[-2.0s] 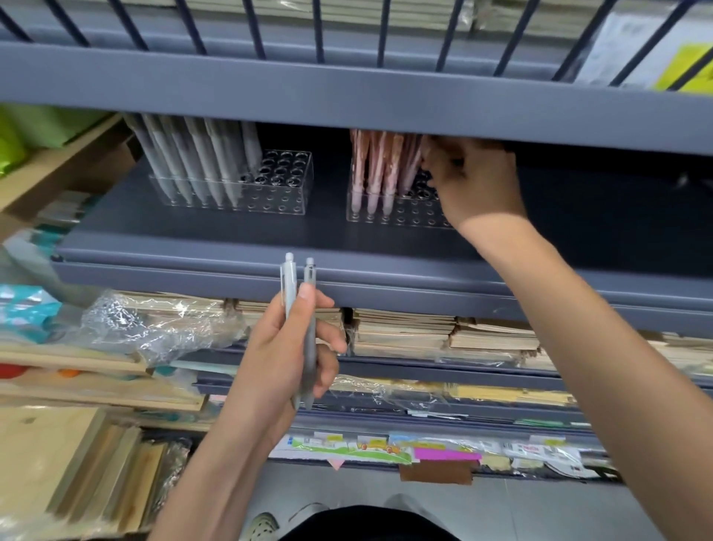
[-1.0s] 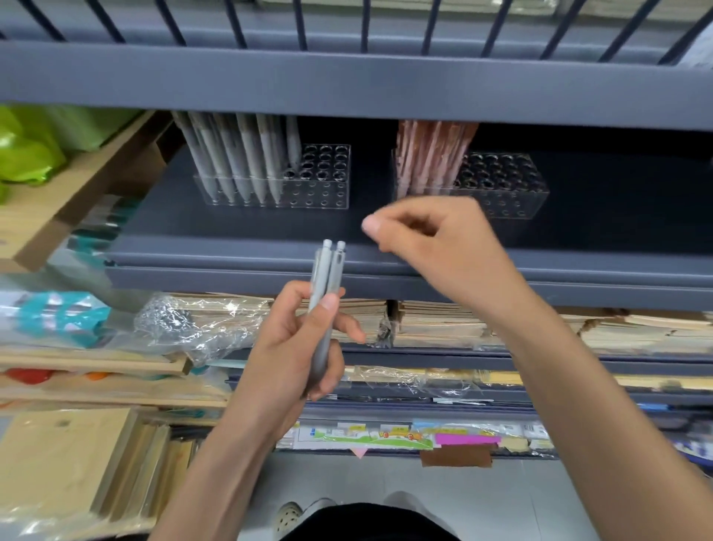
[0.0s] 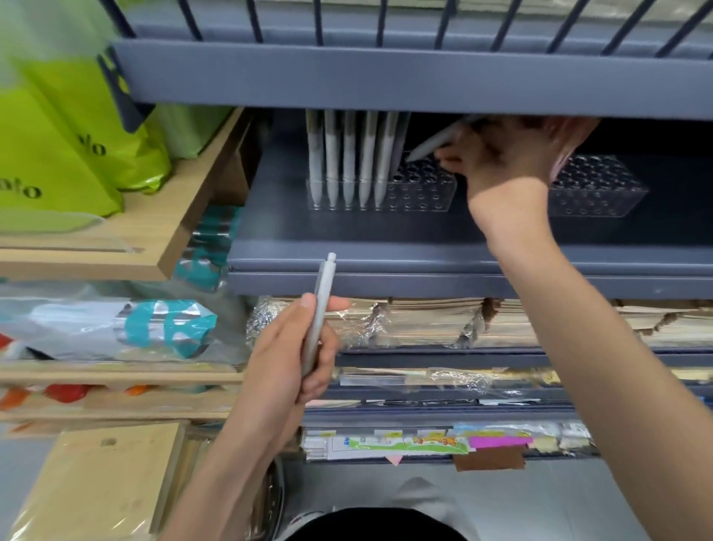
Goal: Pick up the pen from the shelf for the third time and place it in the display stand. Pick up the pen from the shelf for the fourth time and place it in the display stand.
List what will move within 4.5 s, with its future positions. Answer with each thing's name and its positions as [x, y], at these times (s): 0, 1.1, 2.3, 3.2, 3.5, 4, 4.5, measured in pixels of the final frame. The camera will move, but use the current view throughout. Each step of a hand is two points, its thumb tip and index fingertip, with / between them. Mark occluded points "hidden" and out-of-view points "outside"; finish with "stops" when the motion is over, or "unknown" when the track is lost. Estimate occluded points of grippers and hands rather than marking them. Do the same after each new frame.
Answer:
gray pen: [443, 137] [402, 144] [403, 143] hidden hidden hidden hidden
gray pen: [317, 316] [302, 331] [420, 146] [400, 159] [401, 160] [427, 168] hidden
left hand: [310, 299]/[347, 303] [299, 331]/[309, 328] [321, 266]/[308, 236] [320, 268]/[309, 236] [319, 268]/[311, 238] [294, 338]/[326, 334] outside
right hand: [487, 144]/[472, 135] [414, 152]/[415, 144] [454, 118]/[447, 129] [409, 119]/[417, 121] [412, 134]/[420, 129] [593, 323]/[567, 309] outside

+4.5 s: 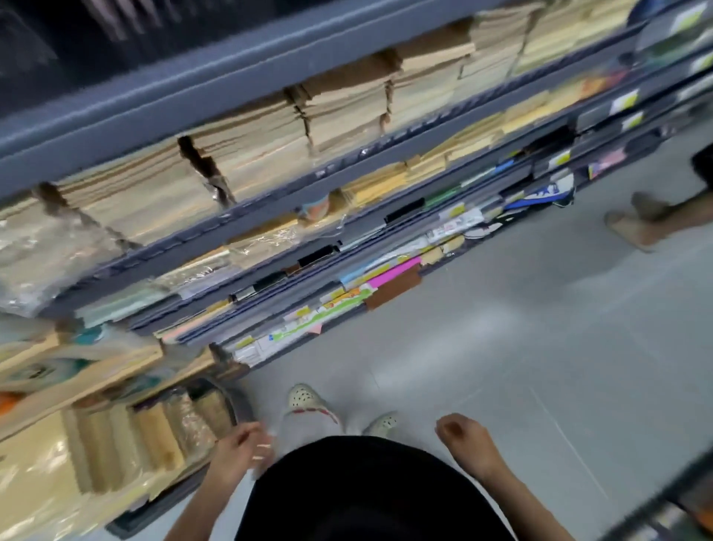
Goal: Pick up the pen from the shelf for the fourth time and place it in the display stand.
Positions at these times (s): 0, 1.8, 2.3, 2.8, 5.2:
right hand: [435, 431]/[436, 435] outside outside outside outside

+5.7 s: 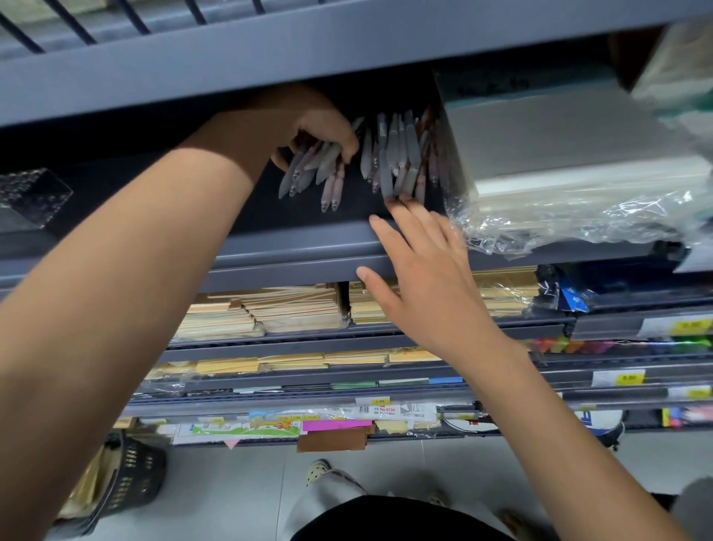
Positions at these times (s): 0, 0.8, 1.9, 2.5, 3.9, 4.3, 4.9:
bunch of gray and pink pens: [317, 165] [310, 169] [269, 185] [133, 307] outside outside outside
gray pen: hidden hidden [371, 164] [280, 244] outside outside outside
pink pen: hidden hidden hidden [149, 259] outside outside outside
left hand: [345, 161]/[333, 162] [347, 172]/[328, 168] [303, 169]/[291, 175] [160, 297]/[161, 280] outside outside outside
right hand: [364, 264]/[379, 216] [366, 231]/[381, 213] [362, 151]/[361, 166] [285, 305]/[263, 281] outside outside outside

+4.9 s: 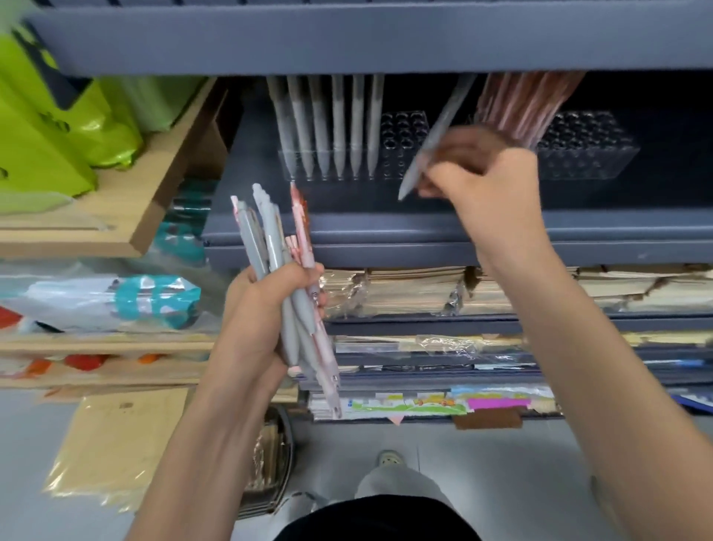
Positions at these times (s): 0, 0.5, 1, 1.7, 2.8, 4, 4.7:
bunch of gray and pink pens: [289, 290] [267, 282] [286, 280] [372, 294] [400, 305] [394, 310] [387, 306]
gray pen: [436, 136] [397, 102] stops
pink pen: [304, 245] [281, 235] [301, 234] [416, 217] [593, 108] hidden hidden
pink pen: hidden hidden hidden hidden hidden [423, 308] [447, 263]
left hand: [320, 274]/[313, 259] [294, 265]/[293, 249] [317, 266]/[314, 258] [414, 283]/[395, 273] [438, 295]/[419, 277] [422, 301]/[420, 282] [418, 299]/[417, 288]
right hand: [426, 165]/[428, 151] [413, 98]/[403, 89] [400, 102]/[405, 88] [423, 192]/[417, 204] [605, 97]/[596, 129] [487, 195]/[483, 209] [455, 198]/[455, 205]

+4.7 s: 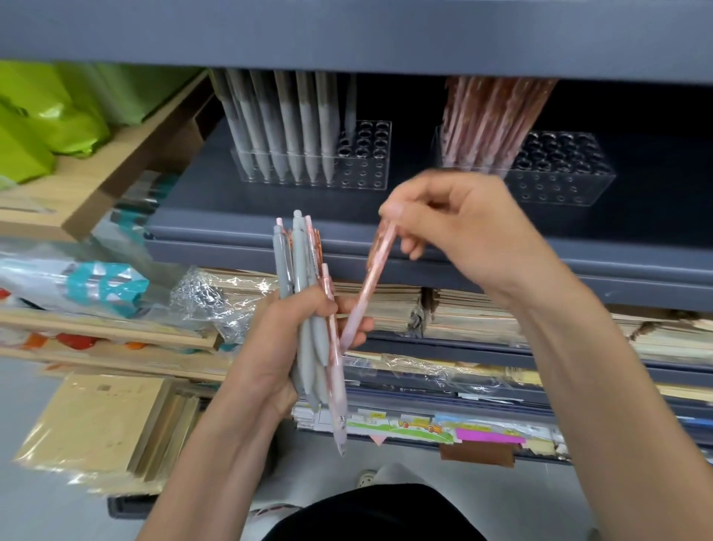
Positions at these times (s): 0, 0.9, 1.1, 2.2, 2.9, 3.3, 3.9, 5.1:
bunch of gray and pink pens: [309, 318] [366, 302] [366, 300] [356, 302] [377, 317] [395, 314] [374, 311] [303, 319]
pink pen: [371, 279] [599, 166] [639, 117] hidden hidden hidden hidden hidden
pink pen: hidden hidden hidden [388, 321] [441, 259] [578, 180] [538, 125] hidden
left hand: [339, 314]/[348, 303] [401, 301]/[395, 282] [398, 298]/[395, 284] [397, 294]/[391, 283] [414, 321]/[405, 299] [433, 322]/[428, 299] [408, 299]/[404, 288] [339, 324]/[343, 300]
right hand: [384, 211]/[383, 218] [585, 173]/[584, 160] [621, 126]/[642, 114] [466, 206]/[464, 226] [482, 195]/[459, 208] [564, 181]/[558, 177] [556, 110]/[554, 112] [330, 211]/[326, 208]

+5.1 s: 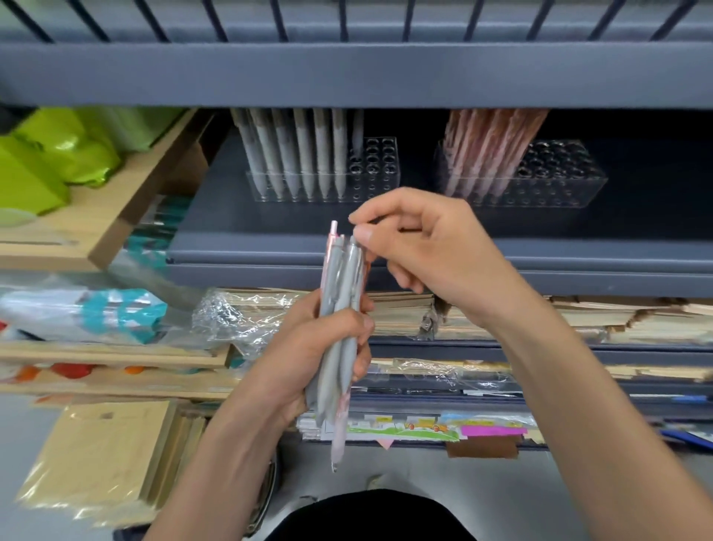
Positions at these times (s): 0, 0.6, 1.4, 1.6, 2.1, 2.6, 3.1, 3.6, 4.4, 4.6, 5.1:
bunch of gray and pink pens: [338, 332] [238, 298] [210, 284] [245, 287] [359, 280] [400, 286] [356, 295] [328, 312] [378, 327] [398, 331] [386, 337]
pink pen: [341, 407] [276, 372] [339, 356] [402, 300] [608, 172] [536, 143] [523, 154] hidden hidden hidden hidden
pink pen: hidden hidden hidden hidden [369, 229] [419, 239] [381, 251] [361, 273] [465, 247] [585, 191] [564, 142]
left hand: [376, 335]/[372, 310] [267, 284]/[269, 272] [238, 265]/[235, 257] [272, 272]/[271, 262] [393, 268]/[374, 255] [432, 281]/[426, 273] [387, 288]/[379, 278] [365, 303]/[350, 291] [417, 317]/[408, 305] [440, 305]/[430, 307] [419, 312]/[411, 312]
right hand: [360, 229]/[355, 226] [307, 375]/[308, 381] [342, 413]/[340, 394] [392, 353]/[386, 336] [563, 208]/[564, 198] [546, 145]/[534, 140] [531, 151]/[521, 152] [516, 167]/[502, 170] [451, 273]/[448, 260] [555, 212]/[555, 206] [567, 137]/[575, 138]

